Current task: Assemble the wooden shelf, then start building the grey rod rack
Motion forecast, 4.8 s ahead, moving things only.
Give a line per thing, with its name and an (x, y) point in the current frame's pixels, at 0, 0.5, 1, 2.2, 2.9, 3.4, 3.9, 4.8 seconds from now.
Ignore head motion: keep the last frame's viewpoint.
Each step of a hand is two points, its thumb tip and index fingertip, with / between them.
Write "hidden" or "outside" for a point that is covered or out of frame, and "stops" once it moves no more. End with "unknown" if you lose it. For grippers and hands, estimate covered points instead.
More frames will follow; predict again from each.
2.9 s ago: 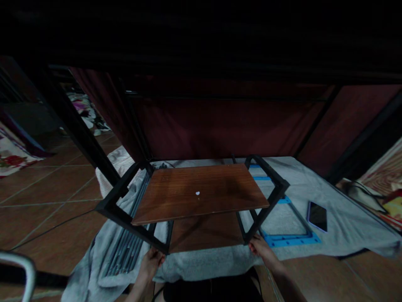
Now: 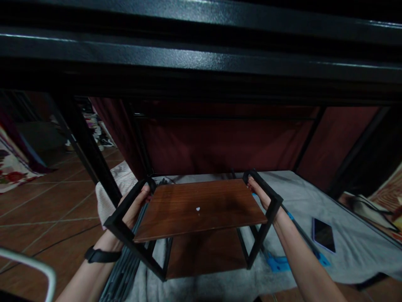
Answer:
left hand: (151, 188)/(147, 192) (154, 189)/(152, 192) (155, 188)/(154, 191) (157, 189)/(156, 190) (157, 189)/(153, 188) unknown

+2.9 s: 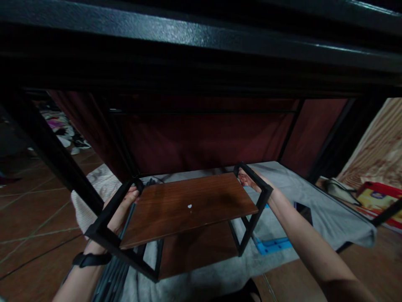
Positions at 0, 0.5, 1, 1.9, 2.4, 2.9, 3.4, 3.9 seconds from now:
right hand: (236, 172)/(240, 174) (236, 175)/(239, 175) (238, 175)/(241, 174) (237, 174)/(240, 176) (236, 173)/(239, 176) (261, 195)/(261, 197) (268, 204)/(264, 208) (264, 202)/(267, 212)

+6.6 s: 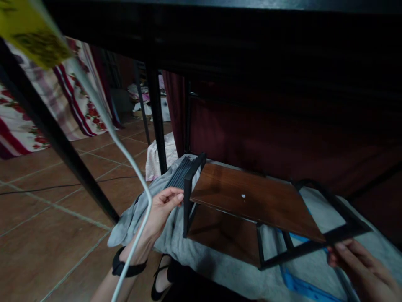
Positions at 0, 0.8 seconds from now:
right hand: (340, 247)/(337, 257) (344, 243)/(339, 249)

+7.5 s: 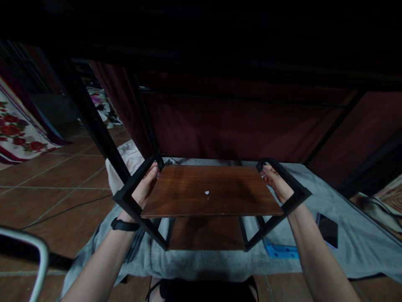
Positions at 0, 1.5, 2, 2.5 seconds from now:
left hand: (160, 167)/(158, 166) (164, 235)/(158, 239) unknown
right hand: (263, 168)/(263, 170) (253, 235)/(254, 237) (250, 247)/(253, 253) (251, 247)/(253, 250)

